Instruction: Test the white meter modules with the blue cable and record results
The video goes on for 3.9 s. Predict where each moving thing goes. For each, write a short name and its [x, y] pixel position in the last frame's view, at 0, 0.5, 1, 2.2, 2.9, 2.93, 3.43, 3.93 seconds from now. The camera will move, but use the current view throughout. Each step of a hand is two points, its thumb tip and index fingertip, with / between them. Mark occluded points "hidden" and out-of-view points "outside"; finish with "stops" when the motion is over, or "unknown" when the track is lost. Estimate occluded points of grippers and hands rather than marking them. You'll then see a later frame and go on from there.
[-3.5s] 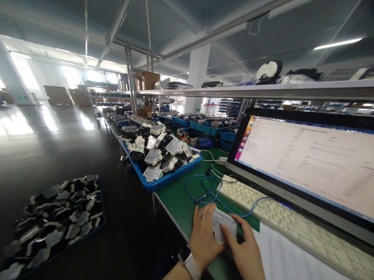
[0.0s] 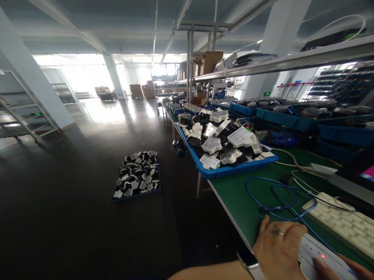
white and black meter module: [321, 261] [319, 261] [320, 261] [340, 258] stops
blue cable: [278, 207] [278, 207] [278, 207] [295, 193] [312, 207] [312, 207] [296, 203] [298, 210]
left hand: [321, 273]/[306, 229] [323, 277]/[307, 229] [312, 260]/[304, 226] [333, 224]/[316, 207] [327, 239]/[328, 224] [325, 239]/[328, 225] [319, 242]/[324, 225] [318, 244]/[334, 231]

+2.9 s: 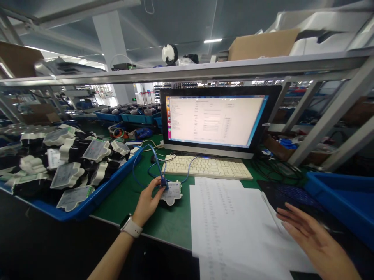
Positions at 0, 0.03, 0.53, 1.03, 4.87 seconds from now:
blue cable: [160, 173] [160, 172] [154, 177] [156, 180] [158, 181]
black computer mouse: [324, 221] [323, 221] [317, 216] [315, 216] hidden
right hand: [283, 223]/[282, 206] [287, 223]/[286, 206] [305, 212]/[305, 202] [304, 215]/[307, 205] unknown

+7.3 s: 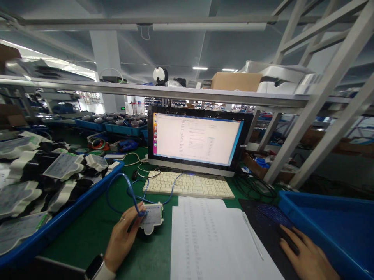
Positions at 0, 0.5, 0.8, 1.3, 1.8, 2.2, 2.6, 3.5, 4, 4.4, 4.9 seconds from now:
blue cable: [136, 204] [135, 204] [135, 204] [135, 203] [121, 202] [123, 197] stops
black computer mouse: [292, 242] [291, 242] [292, 242] [291, 241] [298, 240] [299, 248] stops
white pen: [252, 235] [252, 235] [252, 235] [252, 235] [252, 235] [251, 231] [254, 224] [237, 246] [239, 246] [239, 246] [258, 245]
left hand: [141, 221]/[143, 209] [141, 221]/[143, 209] [141, 221]/[143, 209] [140, 221]/[143, 209] [133, 216]/[126, 202] [131, 210]/[125, 199] stops
right hand: [284, 239]/[282, 227] [283, 239]/[281, 227] [283, 238]/[281, 227] [283, 240]/[280, 227] [284, 236]/[283, 230] [253, 236]/[262, 246] [233, 220]/[233, 223] [216, 239]/[223, 253] [217, 239]/[225, 253] [218, 241]/[226, 253] [232, 232]/[240, 246]

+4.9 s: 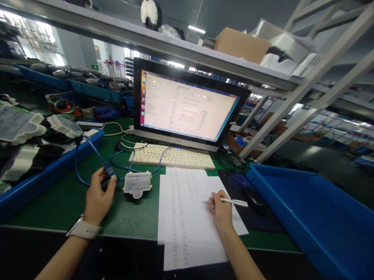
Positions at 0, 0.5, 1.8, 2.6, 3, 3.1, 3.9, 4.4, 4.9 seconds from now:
white pen: [230, 201] [237, 203] [234, 202] [230, 201] [228, 197] [228, 198] [224, 202] [218, 203] [218, 203]
right hand: [212, 192]/[217, 202] [220, 193]/[225, 202] [219, 192]/[221, 202] [216, 190]/[214, 190] [216, 191]/[212, 190] [215, 191]/[212, 191] [209, 198]/[211, 203] [205, 200]/[207, 206] [205, 200]/[207, 206]

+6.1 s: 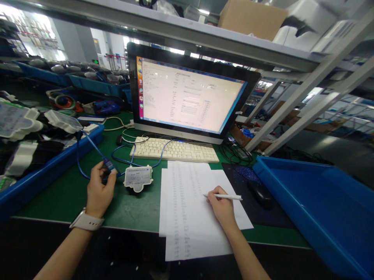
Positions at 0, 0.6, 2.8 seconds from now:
white and black meter module: [138, 177] [138, 177] [55, 184]
blue cable: [107, 162] [107, 162] [72, 146]
left hand: [116, 171]/[105, 161] [116, 171]/[106, 161] [38, 199]/[31, 177]

